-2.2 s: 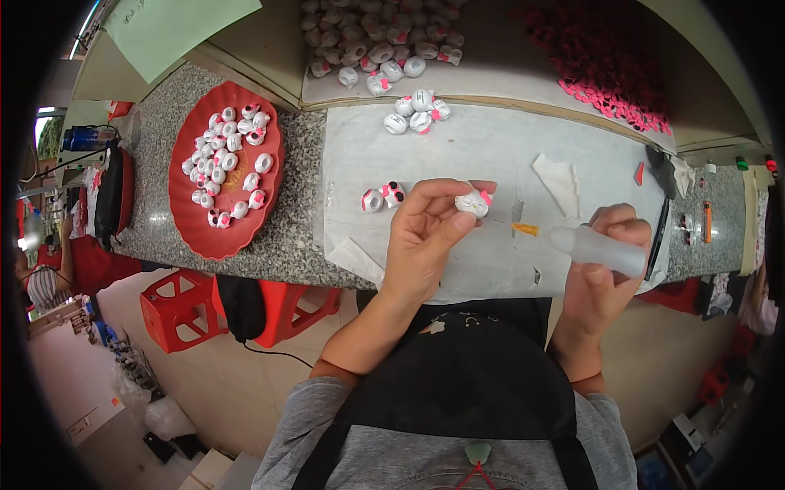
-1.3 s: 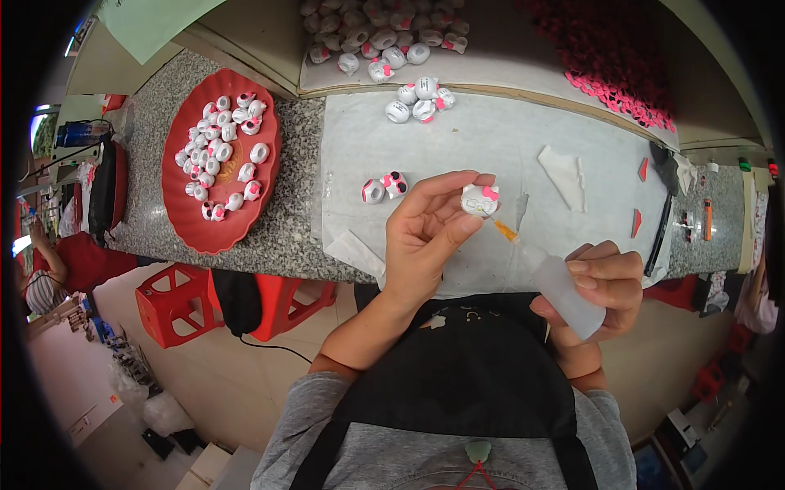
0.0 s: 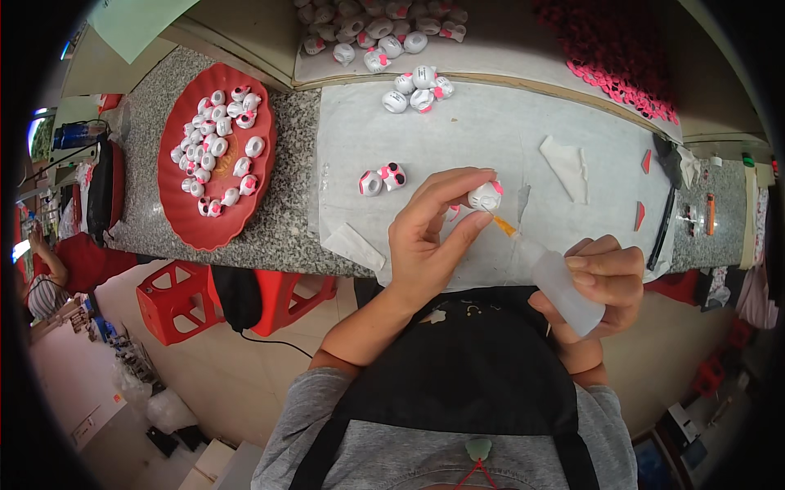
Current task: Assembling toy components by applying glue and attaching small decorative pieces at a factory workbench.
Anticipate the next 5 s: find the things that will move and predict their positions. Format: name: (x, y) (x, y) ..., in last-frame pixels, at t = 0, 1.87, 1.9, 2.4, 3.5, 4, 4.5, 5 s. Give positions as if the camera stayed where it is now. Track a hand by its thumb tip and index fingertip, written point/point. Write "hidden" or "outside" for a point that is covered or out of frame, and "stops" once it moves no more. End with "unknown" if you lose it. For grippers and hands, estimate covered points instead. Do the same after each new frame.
translucent glue bottle with orange nozzle: (559, 285) (576, 210) (572, 213) (554, 217) (548, 225) (590, 201) (558, 240) (627, 221)
white tissue: (565, 167) (565, 167) (565, 167) (565, 167) (565, 167) (565, 167) (496, 201) (588, 191)
white toy cat head with pink bow: (485, 196) (492, 191) (494, 194) (498, 210) (502, 218) (485, 196) (495, 203) (505, 210)
tiny pink toy sunglasses: hidden (516, 221) (511, 223) (492, 222) hidden (482, 209) (493, 214) (503, 218)
left hand: (485, 220)/(484, 176) (480, 213)/(479, 173) (481, 215)/(481, 177) (494, 235)/(490, 194) (493, 239)/(497, 200) (478, 215)/(478, 181) (480, 221)/(476, 181) (495, 221)/(494, 186)
right hand: (523, 301)/(579, 280) (536, 225)/(544, 215) (532, 226)/(540, 215) (508, 228)/(522, 210) (503, 235)/(506, 202) (546, 199)/(555, 169) (517, 221)/(531, 210) (596, 216)/(606, 201)

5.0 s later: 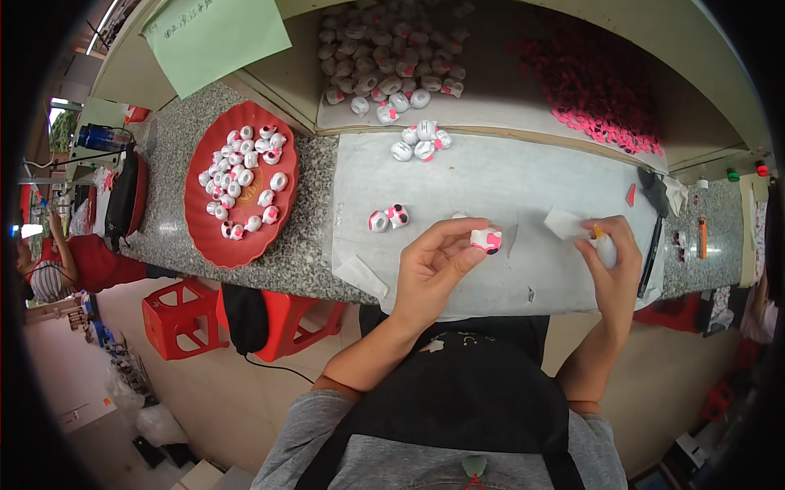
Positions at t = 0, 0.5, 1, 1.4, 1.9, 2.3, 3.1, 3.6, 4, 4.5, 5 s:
translucent glue bottle with orange nozzle: (604, 247) (532, 248) (518, 227) (516, 241) (584, 258) (566, 302) (550, 312) (549, 312) (553, 309) (546, 308) (571, 266)
white toy cat head with pink bow: (486, 240) (491, 245) (457, 213) (434, 192) stops
white toy cat head with pink bow: (401, 151) (401, 151) (401, 151) (419, 171) (449, 206) (477, 234) (478, 235) (482, 236) (479, 234) (482, 239) (453, 223)
left hand: (481, 252)/(481, 223) (485, 259)/(487, 230) (432, 220)/(442, 194) (398, 163)/(407, 147) (443, 228)/(438, 208) (477, 255)/(471, 211) (478, 256)/(472, 214) (480, 258)/(476, 214) (478, 255)/(474, 211) (484, 260)/(483, 224) (456, 245)/(447, 206)
right hand: (576, 246)/(583, 231) (496, 262)/(500, 234) (491, 236)/(491, 199) (502, 253)/(503, 220) (579, 270)/(594, 238) (542, 323)/(587, 289) (518, 333)/(566, 306) (523, 328)/(572, 308) (526, 324)/(574, 302) (516, 325)/(564, 298) (546, 275)/(581, 255)

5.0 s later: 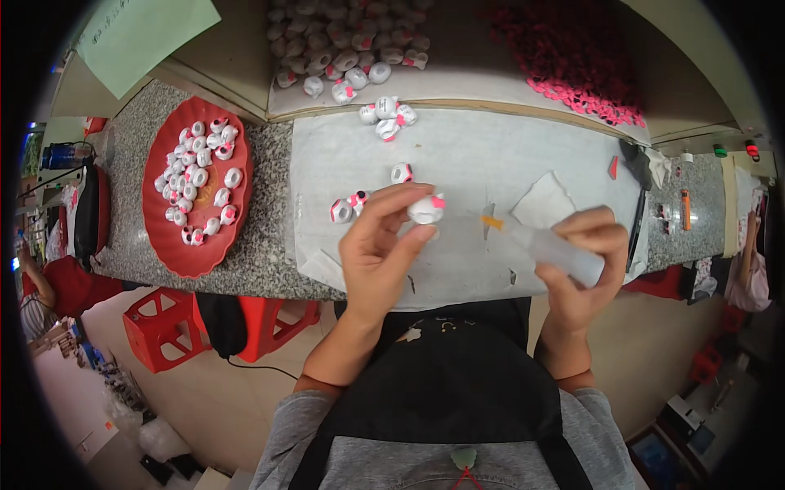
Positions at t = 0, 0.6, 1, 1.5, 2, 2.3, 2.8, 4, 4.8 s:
translucent glue bottle with orange nozzle: (561, 254) (504, 35) (549, 221) (525, 235) (508, 238) (512, 241) (513, 240) (542, 223) (542, 307)
white toy cat head with pink bow: (426, 209) (396, 202) (441, 208) (460, 230) (461, 242) (466, 246) (465, 237) (377, 150) (377, 150)
white toy cat head with pink bow: (369, 114) (369, 114) (369, 114) (369, 114) (369, 114) (369, 114) (369, 114) (382, 111) (442, 223)
tiny pink toy sunglasses: hidden hidden (480, 226) (465, 240) (459, 253) hidden hidden hidden hidden
left hand: (430, 233)/(417, 191) (404, 224)/(387, 179) (439, 231)/(434, 191) (455, 250)/(458, 218) (451, 260)/(458, 228) (454, 261)/(463, 233) (457, 256)/(460, 221) (374, 127)/(393, 109) (440, 242)/(433, 192)
right hand: (533, 264)/(572, 241) (508, 45)/(504, 25) (503, 219)/(506, 214) (479, 245)/(486, 222) (459, 264)/(470, 222) (465, 267)/(478, 233) (470, 253)/(473, 223) (539, 239)/(540, 201) (505, 332)/(567, 298)

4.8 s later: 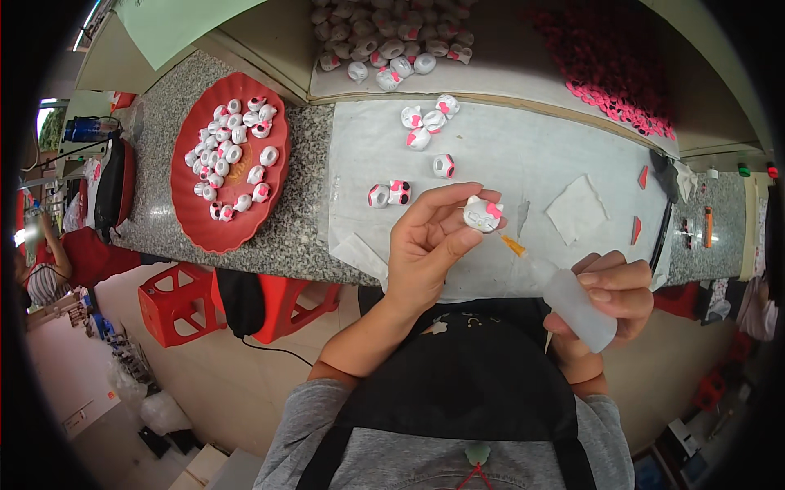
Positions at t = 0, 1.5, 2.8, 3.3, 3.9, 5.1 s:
translucent glue bottle with orange nozzle: (573, 304) (563, 305) (551, 25) (582, 225) (555, 232) (548, 239)
white toy cat head with pink bow: (482, 214) (488, 221) (419, 182) (484, 207) (501, 223) (506, 234)
tiny pink toy sunglasses: hidden hidden hidden (517, 228) (494, 232) hidden
left hand: (478, 233)/(473, 184) (490, 246)/(485, 202) (425, 204)/(409, 162) (479, 228)/(474, 190) (495, 246)/(488, 205) (493, 249)/(497, 217)
right hand: (536, 326)/(597, 296) (527, 324)/(585, 301) (550, 33)/(541, 18) (530, 230)/(542, 218) (513, 238)/(529, 211) (508, 252)/(509, 216)

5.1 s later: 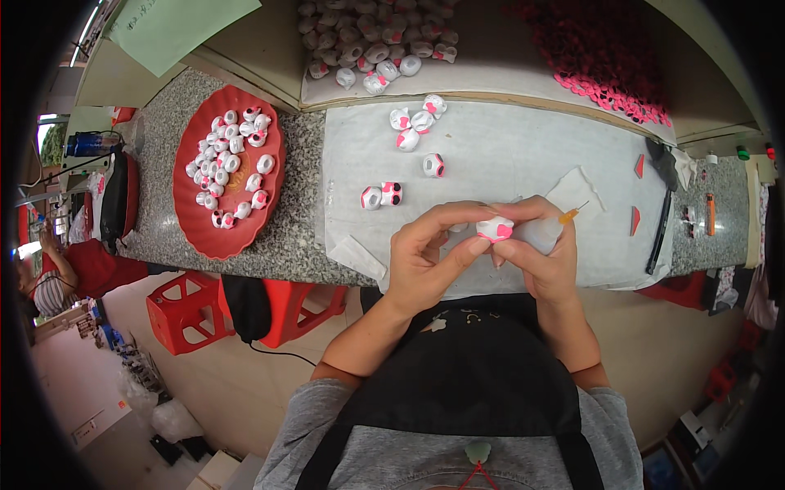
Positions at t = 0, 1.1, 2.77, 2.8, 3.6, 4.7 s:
translucent glue bottle with orange nozzle: (540, 233) (559, 214) (570, 304) (570, 304) (562, 304) (560, 34)
white toy cat head with pink bow: (494, 229) (494, 179) stops
white toy cat head with pink bow: (400, 119) (380, 122) (481, 216) (481, 216) (490, 224) (420, 193)
left hand: (483, 246)/(486, 213) (387, 140)/(395, 111) (484, 239)/(469, 188) (484, 239)/(470, 188) (490, 248)/(485, 204) (429, 215)/(407, 172)
right hand: (499, 247)/(498, 212) (540, 225)/(555, 176) (523, 325)/(583, 296) (526, 323)/(586, 296) (523, 322)/(582, 295) (552, 49)/(554, 33)

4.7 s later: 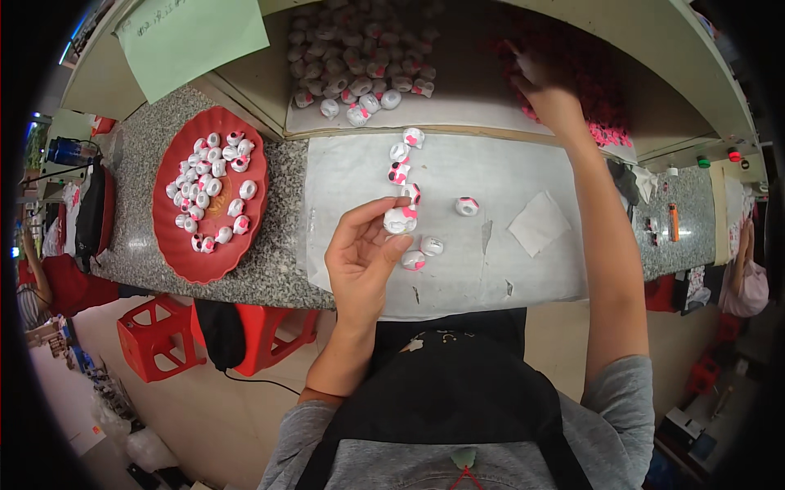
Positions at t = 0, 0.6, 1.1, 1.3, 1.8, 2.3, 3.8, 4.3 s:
translucent glue bottle with orange nozzle: (529, 67) (517, 202) (551, 244) (530, 253) (521, 256) (515, 261) (513, 242) (511, 232)
white toy cat head with pink bow: (400, 220) (461, 227) (456, 236) (465, 242) (472, 253) (477, 268) (419, 222) hidden
tiny pink toy sunglasses: hidden (482, 210) (497, 252) (474, 264) (468, 263) hidden (419, 231) hidden
left hand: (409, 241)/(388, 201) (462, 250)/(452, 206) (460, 259)/(451, 222) (461, 260)/(459, 227) (467, 275)/(467, 237) (467, 284)/(471, 259) (413, 237)/(411, 207) (389, 175)/(389, 163)
right hand: (520, 83)/(523, 67) (490, 209)/(489, 207) (506, 250)/(514, 243) (491, 266)/(498, 256) (480, 270)/(490, 237) (477, 287)/(477, 250) (477, 251)/(471, 217) (486, 236)/(487, 197)

